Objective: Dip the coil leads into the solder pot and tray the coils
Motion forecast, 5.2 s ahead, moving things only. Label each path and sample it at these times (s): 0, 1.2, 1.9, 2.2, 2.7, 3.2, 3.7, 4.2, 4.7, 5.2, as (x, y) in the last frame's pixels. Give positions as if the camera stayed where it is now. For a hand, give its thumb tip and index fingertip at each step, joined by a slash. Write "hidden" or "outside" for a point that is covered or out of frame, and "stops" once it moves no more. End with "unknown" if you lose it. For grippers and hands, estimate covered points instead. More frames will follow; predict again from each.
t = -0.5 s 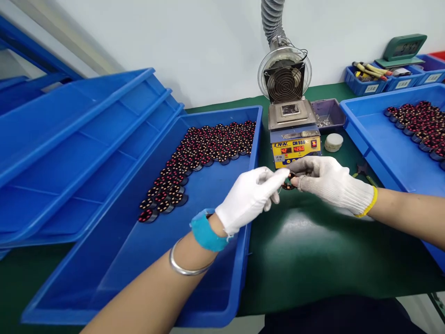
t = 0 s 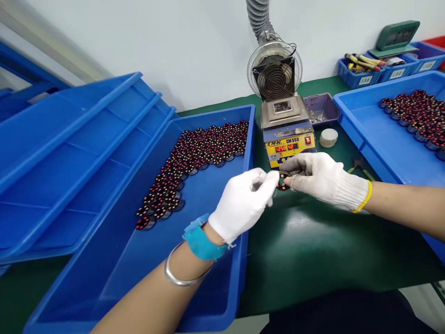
round black coil with copper windings: (282, 181) (283, 166) (286, 95) (280, 86) (278, 94) (269, 95) (264, 159) (281, 92) (285, 89) (296, 85)
left hand: (279, 179)/(269, 199) (259, 163)/(263, 179) (306, 197)/(288, 213) (304, 200)/(285, 216) (304, 203)/(285, 217) (286, 174)/(285, 172) (267, 165)/(266, 153) (277, 169)/(278, 162) (281, 172)/(284, 168) (284, 174)/(286, 169)
right hand: (283, 181)/(280, 171) (284, 170)/(280, 159) (292, 100)/(289, 86) (285, 95)/(283, 83) (288, 98)/(282, 91) (269, 95)/(271, 84) (264, 160)/(263, 158) (285, 100)/(280, 88) (295, 101)/(286, 92) (296, 86)/(296, 84)

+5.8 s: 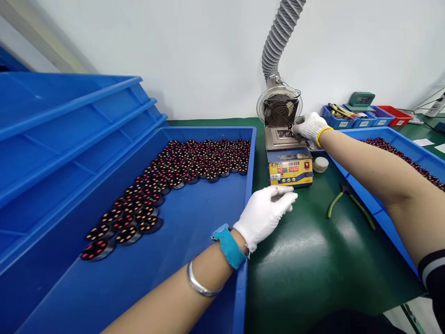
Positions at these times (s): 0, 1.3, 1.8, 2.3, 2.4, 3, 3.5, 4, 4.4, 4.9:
round black coil with copper windings: (298, 125) outside outside hidden hidden hidden hidden hidden hidden hidden
round black coil with copper windings: hidden hidden hidden hidden (224, 177) (285, 186) (286, 189) (291, 196) (289, 202) (294, 193)
right hand: (294, 130)/(295, 132) outside/(440, 228) outside (296, 221)/(286, 212) (287, 217)/(277, 208) (287, 217)/(282, 186) (299, 193)/(286, 186) (296, 198)/(283, 183) (298, 206)/(288, 193) (299, 197)/(291, 182)

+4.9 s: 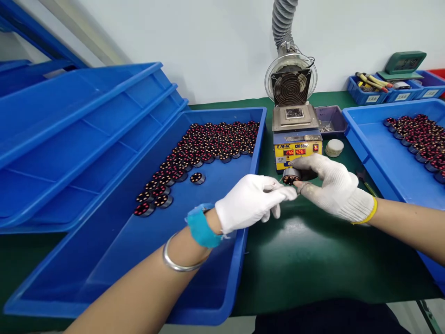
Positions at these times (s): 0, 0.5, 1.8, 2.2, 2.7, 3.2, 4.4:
round black coil with copper windings: (291, 177) (292, 172) (301, 93) (300, 88) (300, 83) (293, 102) (296, 108)
left hand: (291, 197)/(288, 208) (293, 177)/(285, 195) (305, 201)/(290, 214) (305, 202)/(297, 213) (304, 202)/(300, 210) (305, 203)/(300, 211) (283, 166)/(283, 164)
right hand: (297, 182)/(290, 165) (294, 178)/(289, 164) (301, 102)/(302, 94) (300, 99)/(301, 92) (299, 94)/(302, 90) (298, 108)/(294, 99) (295, 109)/(296, 104)

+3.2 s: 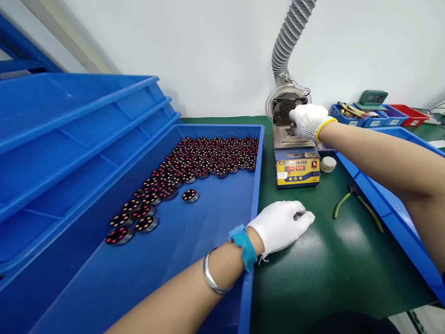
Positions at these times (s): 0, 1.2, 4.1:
round black coil with copper windings: (191, 195) (191, 195) (206, 192)
left hand: (314, 216)/(308, 224) (293, 181)/(291, 179) (220, 178)/(214, 185)
right hand: (298, 129)/(294, 121) (297, 130)/(297, 126) (313, 249)/(303, 239)

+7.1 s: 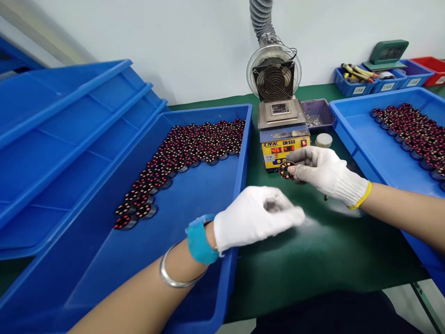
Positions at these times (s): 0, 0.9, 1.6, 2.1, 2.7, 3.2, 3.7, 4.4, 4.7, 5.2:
round black coil with copper windings: (286, 170) (285, 168) (283, 171) (285, 166) (289, 83) (277, 95) (277, 92) (263, 156) (278, 109) (281, 92)
left hand: (306, 211)/(289, 216) (299, 194)/(293, 184) (278, 183)/(273, 193) (282, 181)/(282, 190) (303, 209)/(295, 217) (303, 213)/(295, 219) (303, 214)/(298, 216) (268, 167)/(268, 158) (273, 168)/(274, 161) (278, 170)/(279, 167)
right hand: (287, 170)/(287, 161) (287, 167)/(281, 158) (287, 172)/(280, 157) (290, 169)/(283, 154) (288, 90)/(287, 79) (280, 100)/(277, 91) (280, 98)/(276, 90) (261, 161)/(257, 153) (277, 110)/(276, 105) (278, 101)/(279, 95)

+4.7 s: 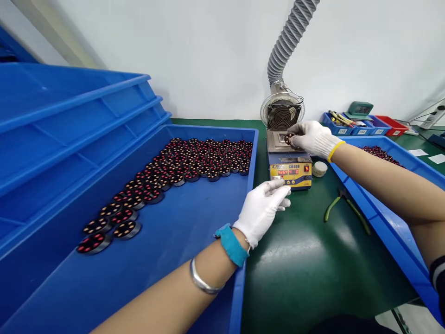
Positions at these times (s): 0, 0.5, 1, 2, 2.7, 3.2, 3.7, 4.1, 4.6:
round black coil with copper windings: (290, 139) (290, 127) (290, 124) (420, 218) hidden hidden hidden hidden hidden
round black coil with copper windings: (127, 229) (127, 229) (127, 229) hidden hidden hidden (279, 187) (280, 193) (282, 197)
left hand: (289, 187)/(286, 181) (294, 189)/(291, 187) (294, 191)/(292, 189) unknown
right hand: (290, 140)/(288, 136) (288, 133)/(287, 128) (288, 131)/(287, 126) (427, 221)/(407, 212) unknown

